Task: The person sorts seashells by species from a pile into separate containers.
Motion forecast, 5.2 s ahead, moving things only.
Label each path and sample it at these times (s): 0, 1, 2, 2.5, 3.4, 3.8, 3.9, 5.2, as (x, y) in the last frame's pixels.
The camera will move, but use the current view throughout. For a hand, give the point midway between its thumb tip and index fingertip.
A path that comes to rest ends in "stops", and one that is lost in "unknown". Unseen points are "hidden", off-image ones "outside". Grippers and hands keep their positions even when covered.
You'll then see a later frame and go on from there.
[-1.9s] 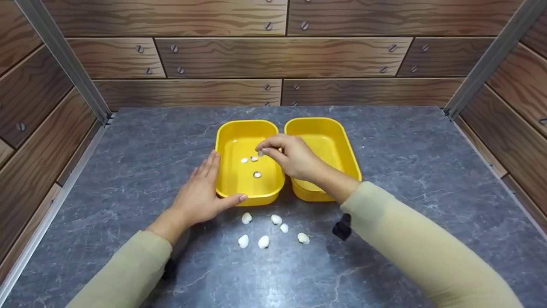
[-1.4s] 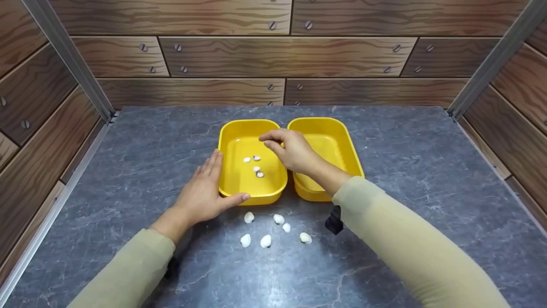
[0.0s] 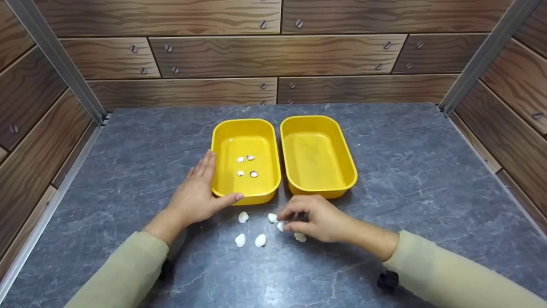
small round white seashell: (280, 226) (281, 228) (282, 227) (282, 227) (285, 226) (285, 221) (284, 218) (248, 148)
right hand: (289, 226) (289, 229) (289, 229) (289, 229) (292, 228) (293, 225) (292, 222) (257, 154)

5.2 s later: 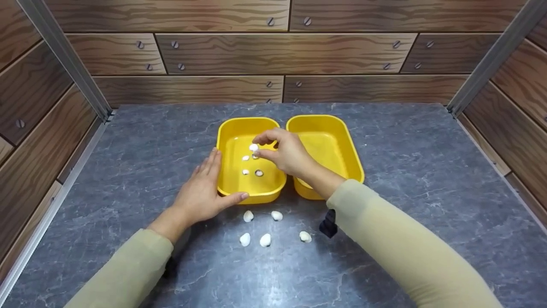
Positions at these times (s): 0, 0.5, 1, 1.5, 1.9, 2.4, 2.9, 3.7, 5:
small round white seashell: (254, 147) (235, 166) stops
right hand: (263, 152) (268, 143) (311, 138) (343, 155) (347, 168) (349, 169) unknown

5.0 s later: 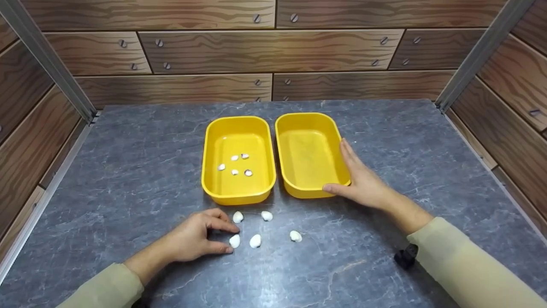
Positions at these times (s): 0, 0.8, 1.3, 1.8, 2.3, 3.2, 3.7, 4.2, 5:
large white seashell: (234, 241) (234, 242) (234, 239) (234, 236) (234, 230) (282, 155) (300, 146) (304, 148) hidden
left hand: (247, 243) (248, 244) (247, 242) (246, 238) (246, 233) (292, 162) (309, 151) (313, 152) (297, 149)

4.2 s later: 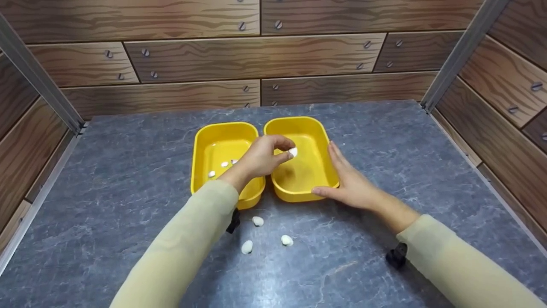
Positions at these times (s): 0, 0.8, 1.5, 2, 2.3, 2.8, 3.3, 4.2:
large white seashell: (229, 224) (229, 224) (229, 224) (229, 224) (229, 224) (229, 227) (231, 231) (230, 239)
left hand: (302, 155) (284, 154) (248, 217) (238, 232) (238, 232) (239, 232) (242, 235) (239, 242)

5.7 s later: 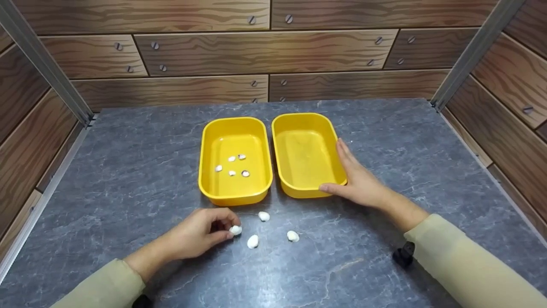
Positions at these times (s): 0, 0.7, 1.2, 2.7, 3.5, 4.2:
large white seashell: (236, 230) (241, 187) (267, 149) (305, 149) (304, 173) (304, 173)
left hand: (247, 234) (251, 194) (275, 156) (312, 154) (309, 158) (285, 211)

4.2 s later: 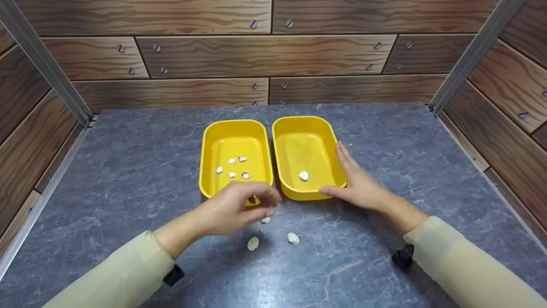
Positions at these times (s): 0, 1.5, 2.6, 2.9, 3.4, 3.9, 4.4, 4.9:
large white seashell: (253, 244) (254, 243) (252, 242) (249, 238) (264, 225) (285, 178) (288, 155) (295, 154)
left hand: (285, 213) (266, 245) (261, 247) (259, 244) (272, 230) (293, 184) (300, 161) (304, 161)

